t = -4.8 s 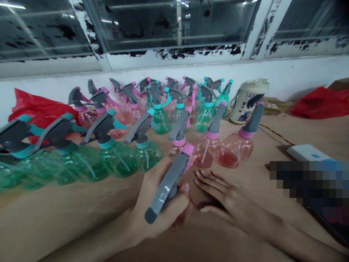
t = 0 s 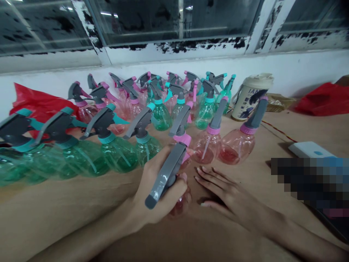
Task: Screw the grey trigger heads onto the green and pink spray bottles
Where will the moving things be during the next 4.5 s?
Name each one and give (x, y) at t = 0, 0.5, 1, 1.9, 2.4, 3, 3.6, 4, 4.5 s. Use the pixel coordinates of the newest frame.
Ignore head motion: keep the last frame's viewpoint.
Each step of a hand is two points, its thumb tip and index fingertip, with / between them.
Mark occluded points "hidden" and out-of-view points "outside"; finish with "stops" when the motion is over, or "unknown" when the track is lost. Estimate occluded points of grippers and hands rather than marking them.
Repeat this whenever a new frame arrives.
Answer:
pink spray bottle with grey trigger: (177, 186) (176, 188) (175, 188) (280, 187) (278, 133) (270, 137) (272, 143) stops
left hand: (183, 174)/(187, 160) (184, 174)/(191, 166) (184, 174)/(186, 164) (276, 227)/(265, 165) (246, 188)/(243, 156) (230, 189)/(235, 167) (165, 231)/(175, 221) (120, 251)/(130, 245) (40, 235)/(47, 231)
right hand: (205, 203)/(196, 179) (205, 203)/(196, 178) (202, 213)/(193, 177) (277, 209)/(277, 182) (271, 136)/(278, 124) (266, 144)/(275, 121) (207, 208)/(205, 188) (165, 250)/(160, 230) (150, 238)/(146, 227)

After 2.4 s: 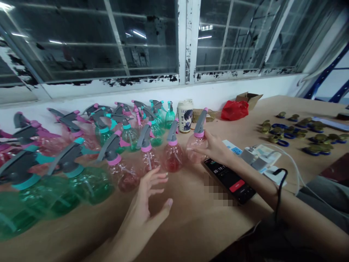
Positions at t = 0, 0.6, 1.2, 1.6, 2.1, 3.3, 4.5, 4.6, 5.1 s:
green spray bottle with grey trigger: hidden hidden outside outside outside hidden (112, 236) (124, 228) (141, 221)
left hand: (166, 196)/(161, 170) (161, 200)/(162, 180) outside/(104, 254) outside outside unknown
right hand: (191, 148)/(196, 138) (191, 154)/(196, 135) (138, 226)/(137, 208) outside outside unknown

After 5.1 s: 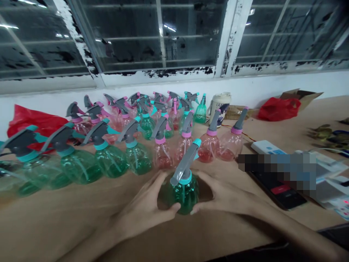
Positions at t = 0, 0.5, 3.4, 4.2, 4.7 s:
green spray bottle with grey trigger: (184, 191) (192, 190) (342, 226) (219, 174) (213, 169)
left hand: (177, 205)/(177, 173) (201, 213)/(182, 173) (270, 205)/(262, 174) (186, 209)/(194, 191) (183, 212)/(191, 191)
right hand: (195, 217)/(182, 170) (189, 193)/(195, 146) (319, 192)/(300, 173) (208, 156)/(207, 154) (204, 156)/(204, 156)

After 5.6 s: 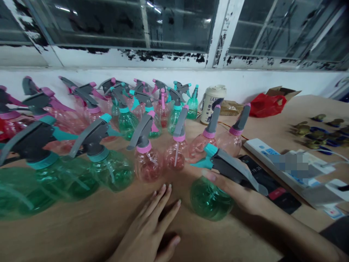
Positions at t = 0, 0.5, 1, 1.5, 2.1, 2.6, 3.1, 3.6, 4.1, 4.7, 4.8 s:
green spray bottle with grey trigger: (215, 191) (216, 190) (217, 190) (218, 192) stops
right hand: (203, 174)/(194, 168) (206, 175)/(202, 176) (208, 177)/(199, 174) (209, 178)/(200, 172) (212, 176)/(205, 180) (210, 182)/(213, 182) (206, 181)/(201, 170) (209, 179)/(207, 180) (209, 180)/(208, 181) (207, 179)/(204, 175) (207, 180)/(205, 179)

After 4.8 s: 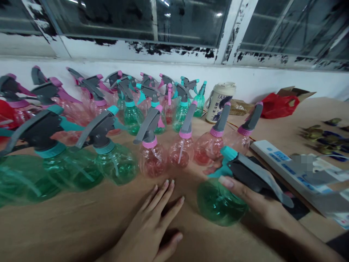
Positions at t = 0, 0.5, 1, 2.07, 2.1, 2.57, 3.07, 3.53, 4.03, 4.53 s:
green spray bottle with grey trigger: (225, 194) (224, 196) (158, 258) hidden hidden outside outside outside stops
left hand: (176, 230)/(185, 200) (176, 228)/(184, 200) (157, 260)/(151, 214) unknown
right hand: (215, 179)/(212, 178) (214, 179)/(212, 177) (144, 234)/(143, 208) unknown

